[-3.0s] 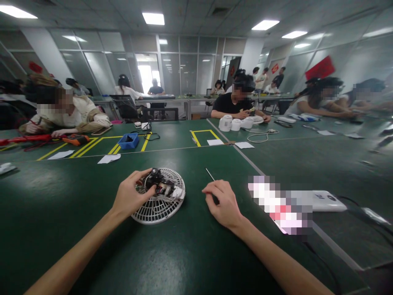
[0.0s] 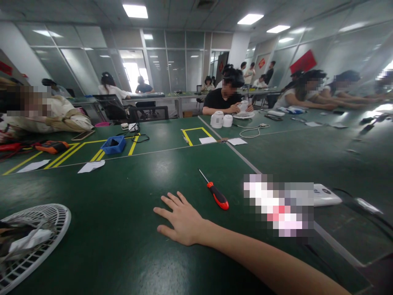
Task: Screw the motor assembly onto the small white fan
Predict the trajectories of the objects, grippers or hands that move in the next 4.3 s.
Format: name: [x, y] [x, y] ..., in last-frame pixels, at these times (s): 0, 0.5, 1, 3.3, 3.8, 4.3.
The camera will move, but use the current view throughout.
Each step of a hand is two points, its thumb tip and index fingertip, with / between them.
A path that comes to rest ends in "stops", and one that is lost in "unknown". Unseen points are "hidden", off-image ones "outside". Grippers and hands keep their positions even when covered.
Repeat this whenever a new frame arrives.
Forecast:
white fan grille with motor assembly: [25, 242] [25, 242] [25, 242] [67, 222] [134, 193] [159, 188]
right hand: [157, 230]/[154, 210] [157, 231]/[154, 210] [183, 214]/[174, 215] [184, 201]/[179, 197] [186, 202]/[181, 203] [180, 222]/[174, 225]

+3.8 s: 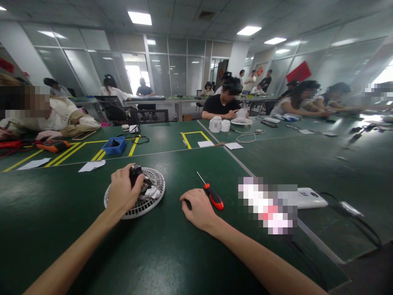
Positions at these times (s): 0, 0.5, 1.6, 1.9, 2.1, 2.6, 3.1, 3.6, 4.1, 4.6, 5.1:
white fan grille with motor assembly: [135, 191] [159, 187] [163, 187] [162, 187] [163, 185] stops
left hand: [141, 174]/[134, 165] [161, 167]/[162, 165] [160, 203]/[147, 177] [169, 205]/[154, 177] [171, 202]/[157, 176] [171, 207]/[171, 194] [170, 206]/[175, 204] [168, 205]/[173, 205] [162, 201]/[166, 201] [161, 201]/[165, 199] [160, 199]/[163, 197]
right hand: [183, 202]/[179, 202] [178, 220]/[172, 222] [174, 218]/[169, 220] [173, 214]/[168, 216] [176, 212]/[168, 213] [180, 208]/[177, 211] [179, 209]/[177, 210] [178, 210]/[173, 208] [179, 212]/[172, 206] [180, 212]/[173, 214] [196, 192]/[191, 186]

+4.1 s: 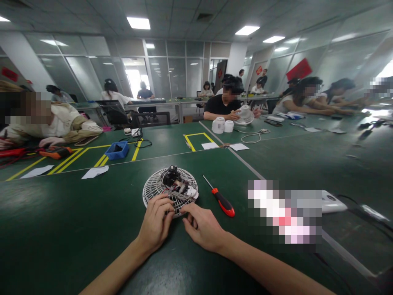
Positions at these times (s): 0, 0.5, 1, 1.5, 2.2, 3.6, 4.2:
red and black screwdriver: [220, 198] [220, 198] [217, 195] [215, 190] [205, 210] [200, 213] [199, 214]
left hand: [168, 210]/[173, 209] [167, 209]/[172, 207] [166, 207]/[170, 205] [159, 207]/[162, 206] [152, 201]/[154, 200] [149, 203]/[153, 202] [148, 203]/[152, 202]
right hand: [187, 220]/[179, 215] [188, 221]/[181, 224] [205, 199]/[198, 192] [219, 196]/[215, 188] [212, 209]/[202, 209] [206, 214]/[197, 213] [206, 214]/[197, 214]

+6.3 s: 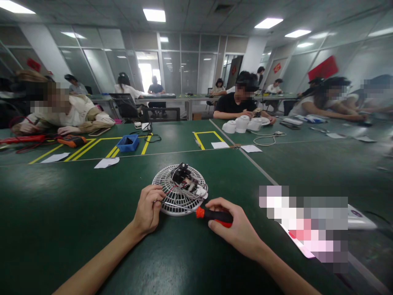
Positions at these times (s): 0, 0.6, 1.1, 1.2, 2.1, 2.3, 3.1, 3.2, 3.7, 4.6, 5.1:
red and black screwdriver: [206, 214] [206, 215] [203, 219] [203, 219] [207, 214] [206, 216] [207, 214] [208, 214] [211, 214] [214, 212] [214, 212]
left hand: [157, 201]/[162, 200] [157, 203]/[162, 202] [154, 205]/[159, 207] [154, 206]/[159, 207] [160, 202]/[166, 199] [160, 202]/[166, 200] [160, 201]/[167, 199] [160, 201]/[167, 200] [163, 203]/[169, 201] [163, 200]/[167, 194] [165, 202]/[170, 196]
right hand: [211, 223]/[205, 210] [209, 219]/[205, 210] [203, 230]/[203, 217] [204, 231]/[204, 219] [207, 225]/[207, 214] [205, 225]/[204, 216] [206, 215]/[202, 215] [207, 213]/[202, 214] [208, 222]/[207, 210] [211, 219]/[212, 213] [212, 219]/[213, 212]

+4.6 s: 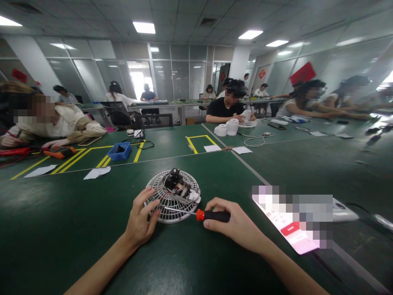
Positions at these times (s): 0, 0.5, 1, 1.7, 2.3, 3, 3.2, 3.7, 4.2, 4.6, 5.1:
white fan grille with motor assembly: [173, 196] [173, 196] [173, 196] [172, 200] [170, 203] stops
red and black screwdriver: [206, 216] [207, 215] [229, 199] [225, 200] [224, 203] [224, 207] stops
left hand: [156, 207]/[159, 201] [158, 210]/[162, 202] [168, 191]/[163, 171] [172, 185]/[169, 173] [175, 191]/[167, 175] [175, 191]/[167, 176] [175, 191]/[167, 176] [170, 188]/[171, 177] [171, 186]/[172, 175] [174, 189]/[172, 174] [177, 192]/[171, 175]
right hand: [204, 223]/[205, 217] [205, 223]/[206, 216] [226, 203]/[229, 201] [221, 204]/[225, 201] [221, 205]/[224, 205] [219, 201]/[223, 213] [218, 202]/[223, 212] [219, 208]/[225, 209] [219, 206]/[222, 205] [220, 206]/[226, 208] [219, 212]/[225, 205]

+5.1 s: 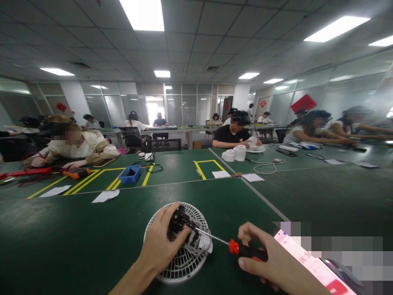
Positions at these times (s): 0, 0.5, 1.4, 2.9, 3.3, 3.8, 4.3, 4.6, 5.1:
red and black screwdriver: [240, 250] [239, 250] [238, 249] [239, 241] [239, 242] [239, 242] [238, 249] [238, 245] [238, 250]
left hand: [184, 225]/[179, 205] [185, 225]/[179, 204] [185, 225]/[178, 205] [186, 229]/[174, 213] [186, 228]/[175, 205] stops
right hand: [234, 258]/[240, 247] [232, 244]/[237, 251] [233, 250]/[241, 253] [241, 232]/[240, 229] [244, 249]/[242, 228] [249, 255]/[241, 226] [240, 239]/[239, 243] [237, 252]/[244, 247] [236, 238]/[247, 261]

